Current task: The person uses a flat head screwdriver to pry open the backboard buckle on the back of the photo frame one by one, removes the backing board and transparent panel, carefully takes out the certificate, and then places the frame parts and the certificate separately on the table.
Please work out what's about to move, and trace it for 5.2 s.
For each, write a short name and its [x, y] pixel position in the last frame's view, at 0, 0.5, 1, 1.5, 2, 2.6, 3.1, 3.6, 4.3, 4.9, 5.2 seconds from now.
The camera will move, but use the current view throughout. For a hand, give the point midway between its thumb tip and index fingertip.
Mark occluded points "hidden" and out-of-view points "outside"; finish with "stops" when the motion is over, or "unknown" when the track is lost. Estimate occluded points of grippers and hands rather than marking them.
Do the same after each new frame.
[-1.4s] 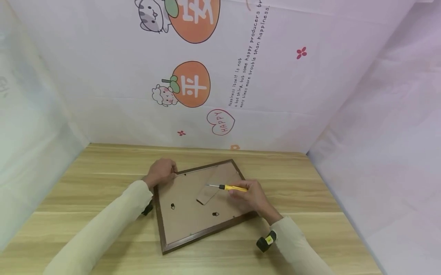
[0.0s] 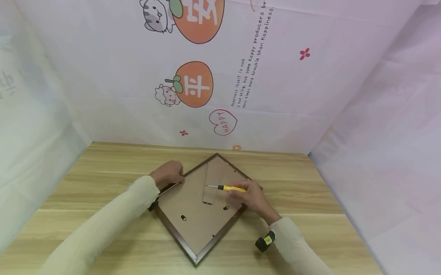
yellow-handled flat head screwdriver: [226, 188] [228, 188] [227, 188] [225, 189] [223, 189] [220, 190] [211, 197] [201, 203] [197, 203] [196, 204] [195, 199]
left hand: [183, 179] [194, 172] [190, 174] [183, 181] [181, 186] stops
right hand: [232, 190] [234, 191] [233, 191] [231, 192] [229, 192] [226, 193] [217, 199] [208, 204] [204, 205] [202, 205] [200, 200]

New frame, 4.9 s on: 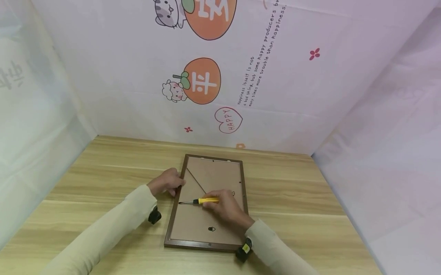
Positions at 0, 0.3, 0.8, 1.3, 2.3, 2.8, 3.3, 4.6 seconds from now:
yellow-handled flat head screwdriver: [201, 201] [200, 197] [194, 194] [196, 193] [183, 191] [178, 190] [190, 190] [211, 203]
left hand: [187, 185] [186, 185] [186, 185] [187, 185] [187, 186] [184, 186] [187, 185] [205, 161]
right hand: [206, 202] [205, 197] [194, 194] [196, 194] [182, 194] [177, 195] [189, 191] [217, 205]

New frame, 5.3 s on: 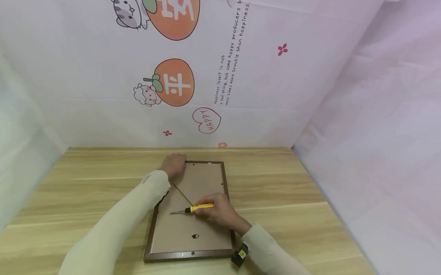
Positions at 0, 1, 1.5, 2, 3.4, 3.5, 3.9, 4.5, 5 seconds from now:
left hand: [187, 165] [173, 169] [165, 172] [161, 177] [151, 193] [150, 194] [149, 200] [156, 186] [160, 176]

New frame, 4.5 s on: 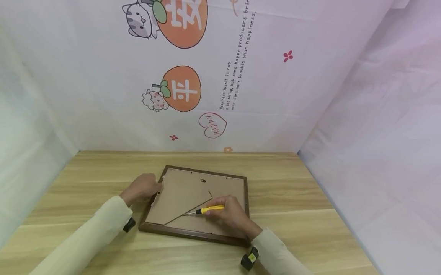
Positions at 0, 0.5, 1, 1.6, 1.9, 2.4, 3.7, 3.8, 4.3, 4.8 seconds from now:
yellow-handled flat head screwdriver: [204, 210] [204, 210] [204, 210] [209, 206] [205, 204] [190, 205] [174, 203] stops
left hand: [162, 189] [166, 179] [163, 181] [158, 186] [157, 190] [157, 195] stops
right hand: [209, 211] [210, 212] [210, 212] [215, 208] [212, 206] [196, 205] [181, 203] [180, 203] [178, 197] [176, 201]

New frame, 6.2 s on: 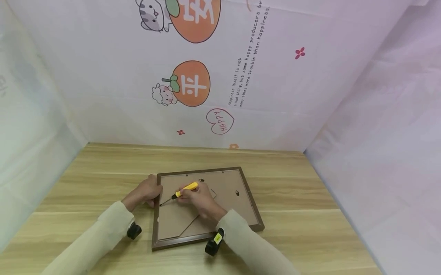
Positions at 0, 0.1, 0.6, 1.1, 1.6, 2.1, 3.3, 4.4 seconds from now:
yellow-handled flat head screwdriver: [180, 193] [179, 193] [163, 191] [164, 188] [180, 194] [200, 195] [225, 196] [229, 194]
left hand: [162, 187] [161, 187] [168, 190] [167, 191] [164, 189] [161, 182] [198, 171] [201, 173]
right hand: [183, 190] [182, 190] [161, 194] [161, 191] [183, 193] [205, 195] [232, 197] [236, 195]

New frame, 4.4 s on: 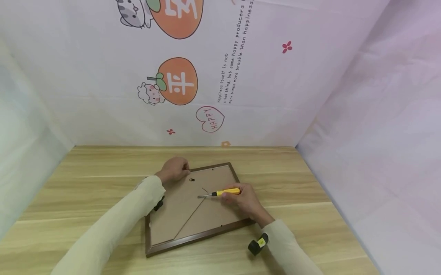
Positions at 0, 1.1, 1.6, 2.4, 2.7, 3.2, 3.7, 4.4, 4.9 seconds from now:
yellow-handled flat head screwdriver: [220, 193] [216, 191] [215, 189] [215, 191] [213, 190] [212, 190] [210, 191] [198, 200] [194, 204]
left hand: [192, 172] [177, 179] [173, 183] [181, 175] [178, 177] [177, 183] [173, 187] [174, 192] [175, 192]
right hand: [227, 193] [223, 191] [222, 190] [222, 191] [220, 190] [219, 191] [217, 191] [204, 200] [201, 204]

